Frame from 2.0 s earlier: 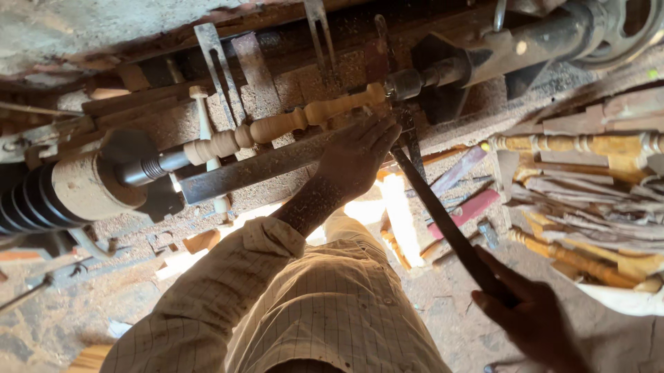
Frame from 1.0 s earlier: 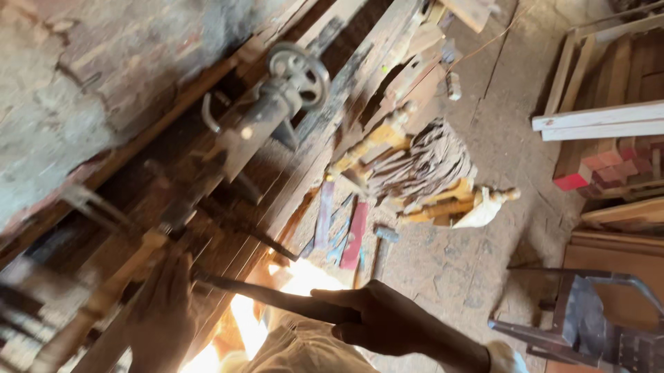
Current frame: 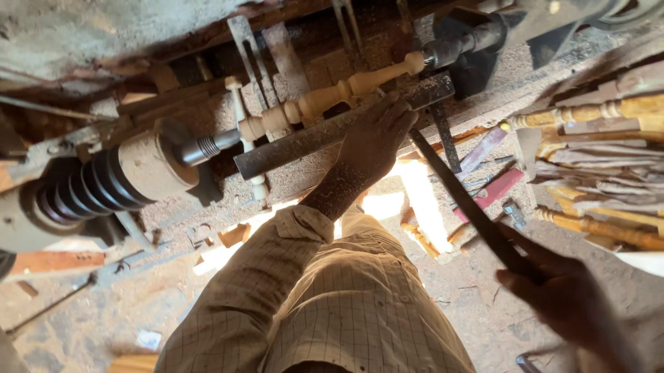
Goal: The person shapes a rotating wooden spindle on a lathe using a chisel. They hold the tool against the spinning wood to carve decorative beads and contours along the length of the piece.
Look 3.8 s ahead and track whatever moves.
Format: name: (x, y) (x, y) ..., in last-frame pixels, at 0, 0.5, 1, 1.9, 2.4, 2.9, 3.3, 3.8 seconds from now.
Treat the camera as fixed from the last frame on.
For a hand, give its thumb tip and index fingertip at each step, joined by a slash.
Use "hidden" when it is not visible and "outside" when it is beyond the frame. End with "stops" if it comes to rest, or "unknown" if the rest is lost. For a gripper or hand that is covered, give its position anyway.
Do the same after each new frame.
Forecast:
long narrow pointed chisel: (467, 205) (488, 160) (456, 197) (484, 156) (459, 193) (426, 209) (440, 211) (469, 182)
left hand: (400, 130)/(412, 111) (399, 124)/(402, 99) (400, 128)/(409, 113) (398, 112)/(406, 93) (403, 122)/(414, 101) (413, 119)/(425, 96) (412, 116)/(427, 99) (398, 147)/(406, 122)
right hand: (502, 279)/(507, 239) (543, 209)/(527, 172) (490, 278)/(498, 229) (539, 209)/(530, 171) (487, 268)/(496, 228) (413, 278)/(438, 248) (452, 275)/(472, 234) (518, 240)/(517, 208)

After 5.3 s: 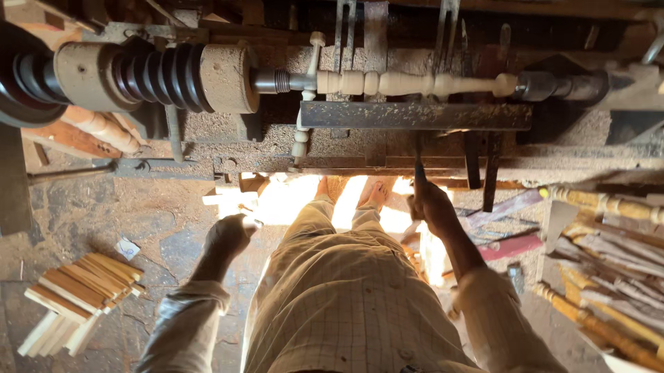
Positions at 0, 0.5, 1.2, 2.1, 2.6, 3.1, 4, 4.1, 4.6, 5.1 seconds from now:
wide flat chisel with blue collar: (419, 171) (376, 188) (361, 188) (404, 177) (390, 179) (354, 189) (390, 182) (396, 180) (401, 179) (382, 188)
left hand: (259, 225)/(248, 212) (357, 187)/(371, 164) (352, 164)/(365, 139) (368, 156)/(382, 130) (360, 157)/(374, 135) (346, 156)/(363, 134) (363, 159)/(373, 134) (365, 160)/(374, 133) (373, 169)/(376, 139) (363, 159)/(372, 136)
right hand: (414, 166)/(411, 193) (371, 249)/(390, 207) (348, 239)/(373, 188) (421, 225)/(414, 171) (407, 239)/(403, 181) (330, 238)/(368, 188) (401, 238)/(400, 181) (413, 232)/(405, 176) (427, 226)/(417, 180) (384, 245)/(391, 188)

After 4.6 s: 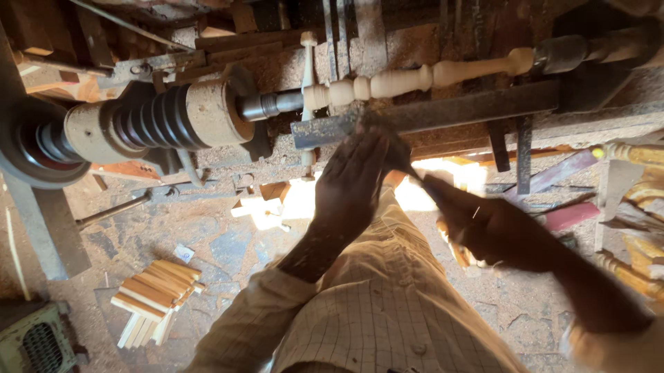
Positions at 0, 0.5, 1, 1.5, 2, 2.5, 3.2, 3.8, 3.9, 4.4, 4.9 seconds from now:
wide flat chisel with blue collar: (417, 178) (396, 193) (441, 168) (428, 175) (408, 192) (391, 195) (351, 189) (394, 200) (420, 198) (389, 184) (353, 182)
left hand: (386, 171)/(384, 140) (373, 163)/(379, 139) (395, 161)/(397, 131) (392, 165)/(392, 136) (389, 160)/(400, 136) (379, 159)/(399, 138) (366, 153)/(388, 131) (388, 154)/(409, 140) (405, 162)/(426, 144) (383, 151)/(403, 128) (363, 142)/(389, 126)
right hand: (449, 226)/(436, 175) (402, 254)/(406, 190) (482, 219)/(454, 165) (462, 236)/(443, 171) (401, 257)/(423, 192) (364, 258)/(401, 198) (300, 232)/(360, 179) (367, 261)/(400, 198) (406, 231)/(430, 196) (363, 247)/(394, 174) (309, 234)/(368, 178)

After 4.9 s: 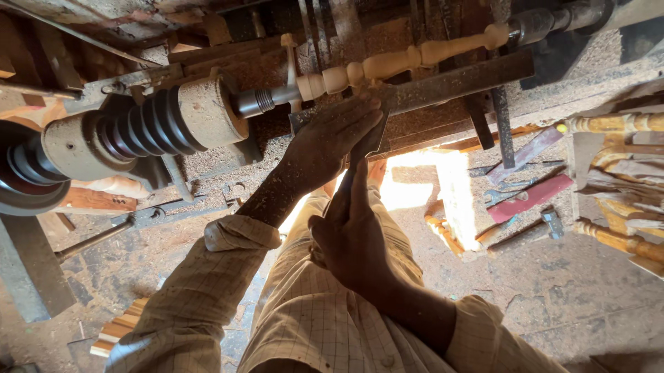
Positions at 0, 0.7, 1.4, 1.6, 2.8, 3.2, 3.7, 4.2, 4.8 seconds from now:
wide flat chisel with blue collar: (352, 171) (420, 162) (421, 159) (421, 159) (384, 171) (417, 179) (463, 152) (480, 129) (488, 108)
left hand: (355, 132)/(379, 113) (384, 136)/(401, 108) (386, 137)/(400, 104) (389, 138)/(404, 102) (368, 140)/(393, 112) (390, 144)/(408, 120) (417, 144)/(425, 112) (434, 138)/(433, 105) (438, 125)/(433, 90)
right hand: (318, 225)/(366, 164) (432, 214)/(423, 151) (439, 214)/(422, 146) (438, 213)/(423, 150) (366, 221)/(395, 164) (418, 236)/(425, 189) (486, 193)/(483, 163) (517, 149)/(496, 133) (540, 125)/(511, 99)

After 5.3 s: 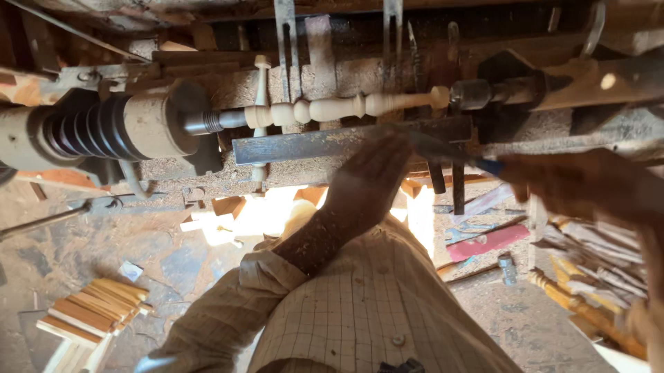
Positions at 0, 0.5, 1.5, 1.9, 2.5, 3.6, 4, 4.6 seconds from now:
wide flat chisel with blue collar: (469, 161) (421, 201) (367, 203) (414, 201) (408, 194) (364, 107) stops
long dark steel gouge: (456, 118) (456, 118) (456, 118) (456, 118) (456, 118) (456, 118) (467, 156) (429, 241)
left hand: (406, 171)/(410, 144) (392, 174)/(408, 150) (370, 172)/(391, 155) (383, 169)/(402, 148) (382, 165)/(396, 142) (363, 101)/(361, 100) (363, 167)/(367, 144) (388, 182)/(418, 167)
right hand: (533, 174)/(522, 191) (427, 243)/(438, 212) (324, 251)/(370, 204) (413, 259)/(429, 206) (411, 254)/(421, 196) (426, 158)/(429, 139) (464, 182)/(453, 199) (446, 323)/(443, 297)

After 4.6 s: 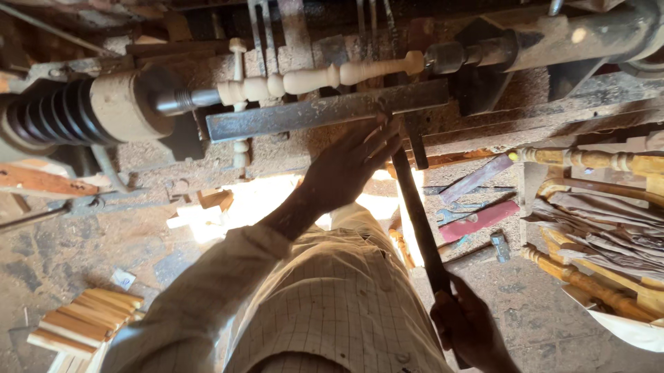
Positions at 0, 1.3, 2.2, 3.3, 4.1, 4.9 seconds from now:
long dark steel gouge: (417, 216) (393, 225) (371, 214) (465, 209) (493, 168) (467, 207)
left hand: (372, 158)/(399, 138) (374, 130)/(394, 113) (399, 124)/(418, 103) (397, 121)/(406, 103) (395, 116)/(390, 93) (405, 119)/(414, 98)
right hand: (440, 297)/(436, 273) (392, 304)/(413, 259) (346, 278)/(384, 250) (493, 273)/(488, 223) (535, 214)/(516, 169) (490, 270)/(494, 223)

